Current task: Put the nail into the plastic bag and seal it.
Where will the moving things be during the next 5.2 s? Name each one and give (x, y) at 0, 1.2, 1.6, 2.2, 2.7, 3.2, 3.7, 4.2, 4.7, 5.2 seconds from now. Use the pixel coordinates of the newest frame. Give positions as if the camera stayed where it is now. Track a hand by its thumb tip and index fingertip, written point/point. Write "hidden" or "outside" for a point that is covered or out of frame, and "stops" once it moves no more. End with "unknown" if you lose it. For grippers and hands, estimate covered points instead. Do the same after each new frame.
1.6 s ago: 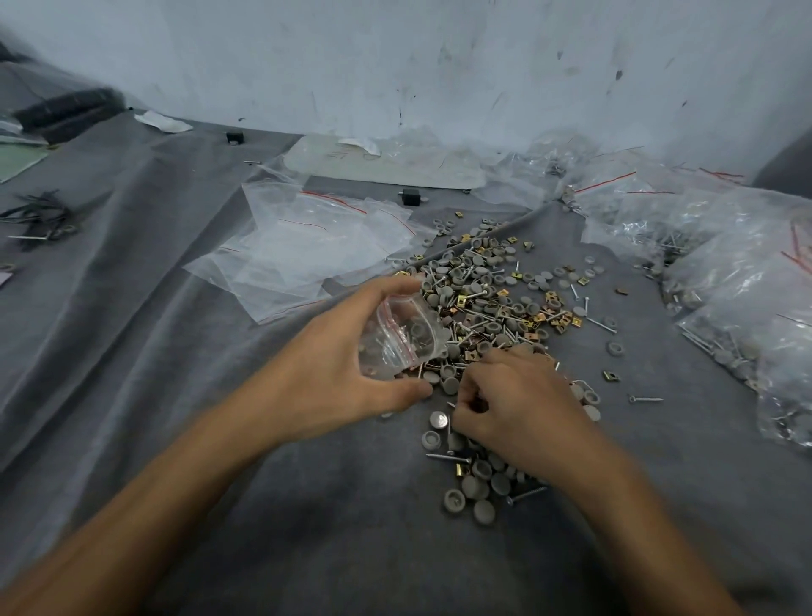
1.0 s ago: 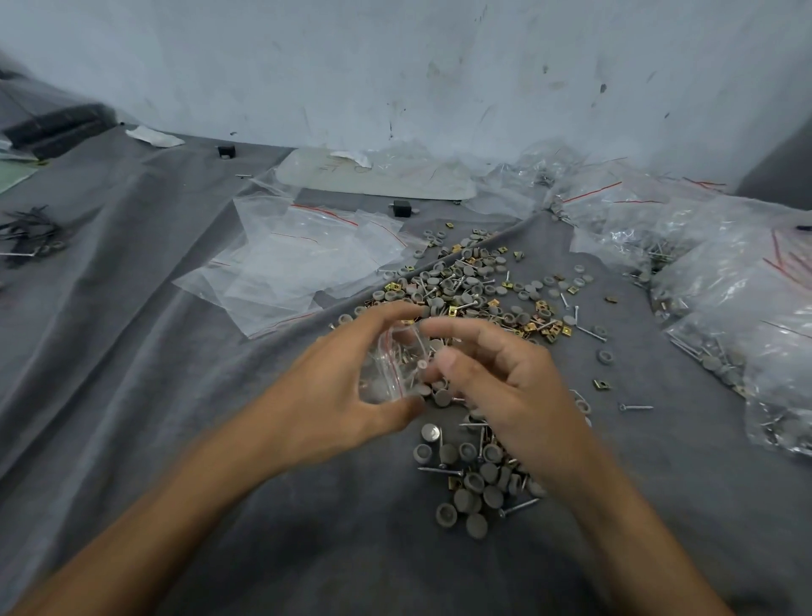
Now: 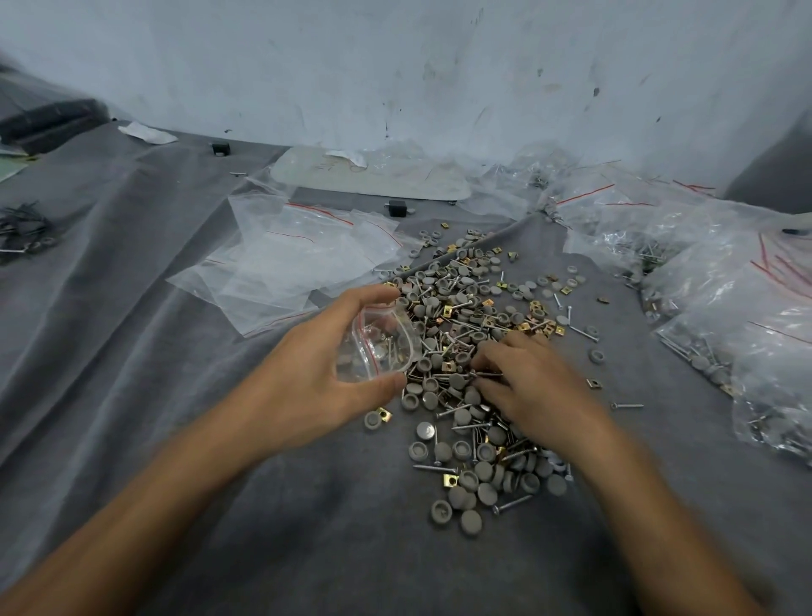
clear zip bag with red stripe: (377, 343) (387, 355) (393, 359) (391, 363) (382, 349) (381, 348) (381, 348) (383, 351) (386, 354) (389, 359)
small bunch of steel nails: (483, 372) (438, 335) (428, 342) (416, 354) hidden hidden hidden hidden hidden hidden
small bunch of steel nails: hidden hidden hidden hidden hidden hidden hidden (486, 335) (420, 347) hidden
left hand: (408, 386)/(403, 291) (417, 396)/(416, 303) (421, 399)/(420, 302) (425, 401)/(424, 305) (412, 388)/(409, 297) (410, 388)/(406, 296) (410, 388)/(406, 295) (413, 390)/(409, 294) (414, 393)/(414, 300) (424, 394)/(420, 300)
right hand: (472, 376)/(470, 363) (440, 341)/(435, 327) (437, 340)/(432, 321) (442, 349)/(417, 301) (476, 349)/(467, 337) (444, 418)/(445, 399) (440, 398)/(449, 399) (494, 323)/(484, 322) (442, 344)/(418, 331) (438, 362)/(400, 340)

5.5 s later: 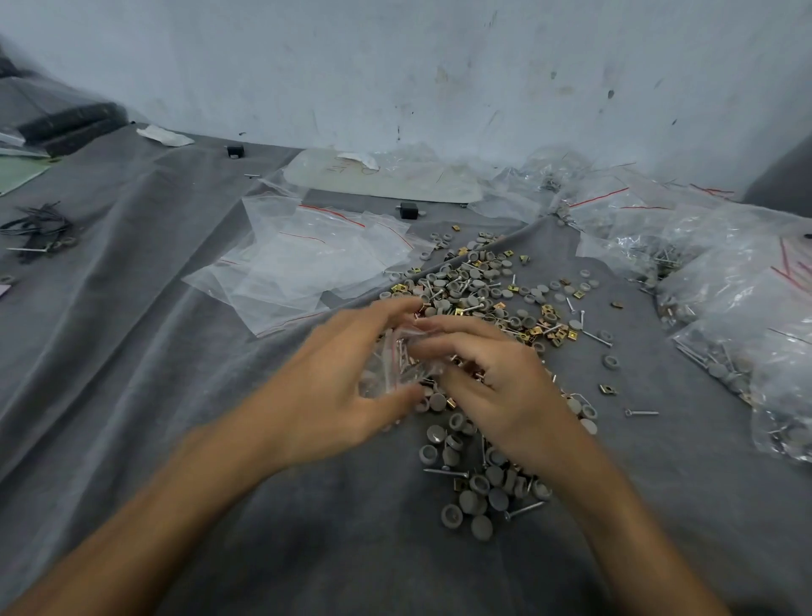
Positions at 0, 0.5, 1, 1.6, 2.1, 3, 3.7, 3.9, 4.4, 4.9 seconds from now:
clear zip bag with red stripe: (396, 365) (400, 352) (440, 410) (436, 410) (433, 412) (432, 410) (426, 405) stops
left hand: (433, 391)/(427, 297) (378, 300)/(380, 292) (431, 341)/(428, 345) (431, 347)/(433, 348) (439, 345)/(441, 348) (427, 343)/(429, 340) (433, 343)/(427, 341) (428, 341)/(425, 335) (418, 339)/(413, 336) (424, 341)/(423, 343)
right hand: (433, 362)/(410, 348) (457, 318)/(456, 316) (441, 359)/(444, 302) (442, 359)/(449, 355) (448, 352)/(449, 355) (453, 349)/(458, 356) (454, 356)/(459, 353) (460, 352)/(467, 352) (484, 361)/(497, 357) (486, 355)/(490, 363)

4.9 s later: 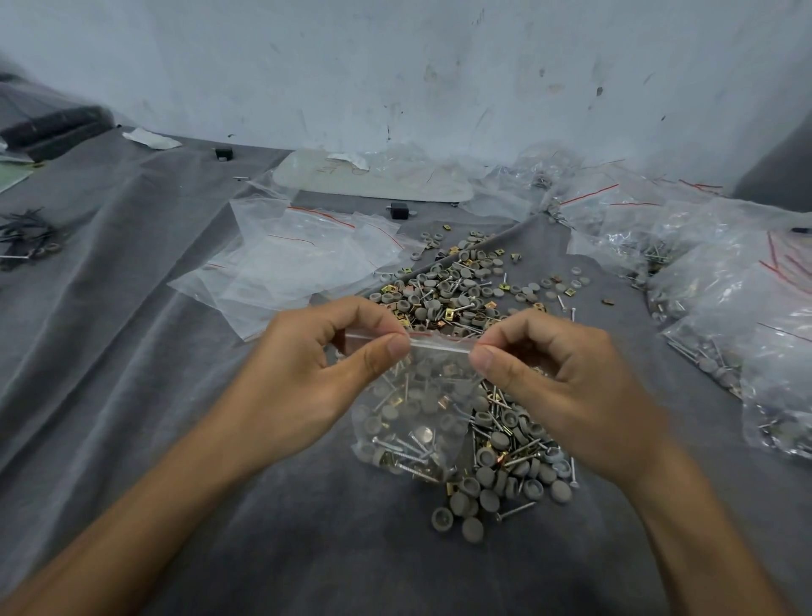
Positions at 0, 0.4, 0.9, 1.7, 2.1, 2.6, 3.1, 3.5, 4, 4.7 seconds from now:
clear zip bag with red stripe: (412, 406) (406, 426) (409, 406) (718, 369) stops
clear zip bag with red stripe: hidden hidden hidden hidden (305, 268) (302, 248) (339, 238) (422, 354) (422, 366) (409, 379)
left hand: (409, 343)/(408, 345) (429, 364)/(422, 360) (388, 340)/(387, 346) (293, 302)/(301, 282) (304, 280)/(298, 279) (306, 253)/(265, 264) (315, 254)/(293, 260) (386, 353)/(373, 355) (389, 385)/(368, 384) (418, 420)/(383, 405)
right hand: (472, 356)/(477, 364) (437, 373)/(439, 376) (467, 358)/(466, 366) (768, 332)/(785, 307) (488, 331)/(479, 319) (472, 341)/(462, 333) (469, 327)/(461, 323) (448, 349)/(453, 365) (458, 354)/(467, 346) (440, 364)/(422, 376)

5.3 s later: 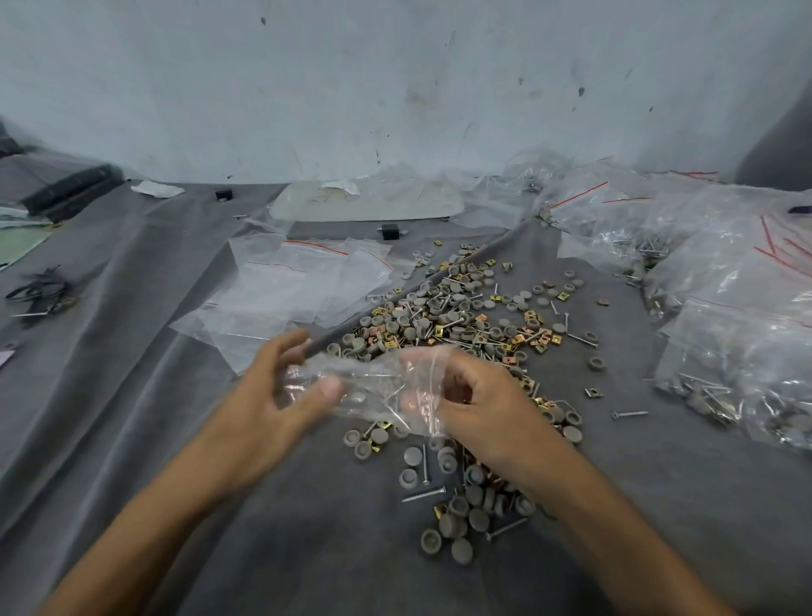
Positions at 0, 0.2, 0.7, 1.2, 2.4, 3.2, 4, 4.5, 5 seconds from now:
clear zip bag with red stripe: (370, 387) (375, 385) (357, 369) (368, 391) (368, 436) (362, 418) (358, 399) stops
grey round cap: hidden hidden hidden hidden hidden hidden (447, 300) (392, 364) (373, 378)
left hand: (344, 382)/(325, 330) (326, 369)/(337, 371) (310, 377)/(309, 381) (312, 371)/(291, 360) (401, 514)/(403, 387) (393, 470)/(390, 383) (393, 444)/(384, 365) (392, 437)/(387, 362) (395, 432)/(387, 363)
right hand: (401, 397)/(393, 355) (394, 412)/(397, 341) (414, 389)/(382, 388) (382, 427)/(387, 385) (369, 462)/(373, 448) (436, 317)/(451, 325) (444, 327)/(429, 307) (389, 385)/(379, 375) (374, 377)/(348, 373)

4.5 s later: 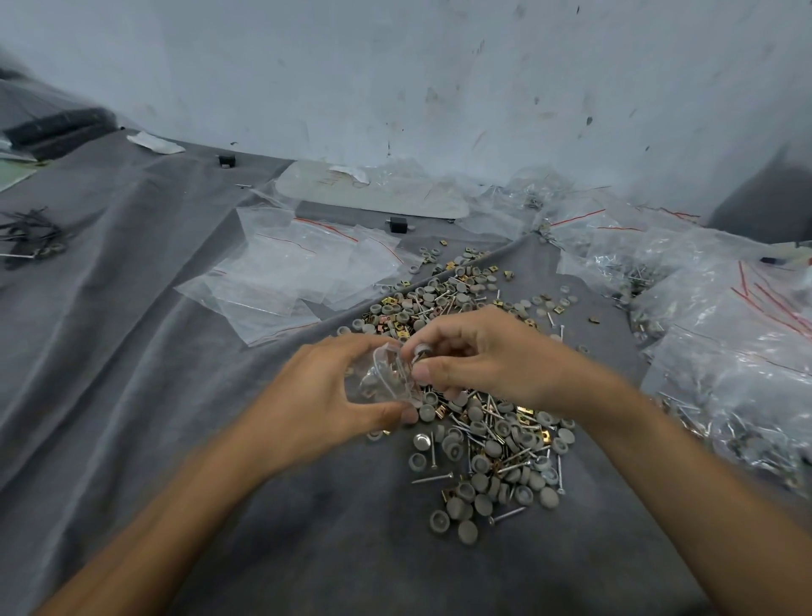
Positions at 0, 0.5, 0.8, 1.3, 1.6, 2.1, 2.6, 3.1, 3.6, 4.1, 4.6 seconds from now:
clear zip bag with red stripe: (382, 377) (384, 379) (379, 371) (381, 372) (381, 376) (383, 375) (389, 381) (381, 374) (367, 352) stops
grey round cap: (421, 352) (404, 362) hidden hidden hidden hidden hidden hidden hidden hidden hidden
grey round cap: hidden hidden hidden hidden hidden (466, 380) (428, 345) (407, 358) hidden hidden hidden
left hand: (424, 419)/(421, 349) (423, 415)/(417, 350) (422, 417)/(408, 340) (423, 414)/(407, 336) (426, 415)/(409, 342) (426, 416)/(408, 342) (426, 422)/(415, 356) (431, 414)/(416, 345) (408, 384)/(394, 332) stops
right hand: (418, 371)/(406, 361) (405, 362)/(380, 355) (453, 362)/(434, 347) (454, 409)/(444, 385) (448, 408)/(437, 393) (472, 379)/(465, 376) (428, 354)/(420, 343) (406, 360)/(403, 341) (427, 410)/(421, 403) (405, 416)/(411, 398) (428, 403)/(424, 387)

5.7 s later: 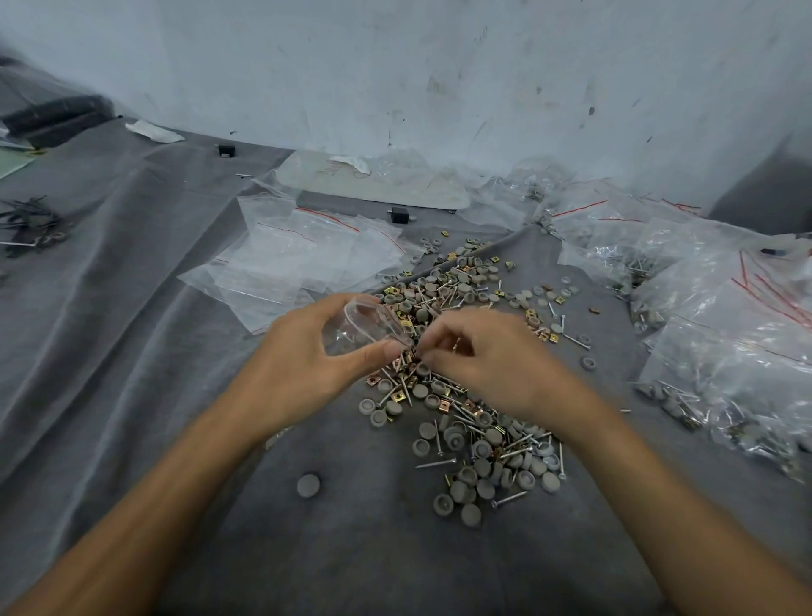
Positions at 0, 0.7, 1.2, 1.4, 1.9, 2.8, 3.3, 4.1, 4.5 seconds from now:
clear zip bag with red stripe: (363, 328) (368, 333) (374, 338) (368, 341) (373, 336) (373, 337) (372, 302) (383, 315) (384, 315)
left hand: (400, 348)/(388, 310) (406, 349)/(395, 306) (411, 365)/(395, 318) (417, 364)/(401, 317) (409, 365)/(395, 313) (411, 363)/(393, 309) (404, 313)/(393, 269) (418, 345)/(410, 296) (417, 342)/(408, 294)
right hand: (421, 355)/(418, 353) (392, 384)/(394, 369) (433, 299)/(434, 313) (395, 331)/(399, 336) (538, 330)/(546, 328) (542, 347)/(547, 342) (549, 357)/(556, 348) (547, 346)/(549, 325) (521, 325)/(510, 320)

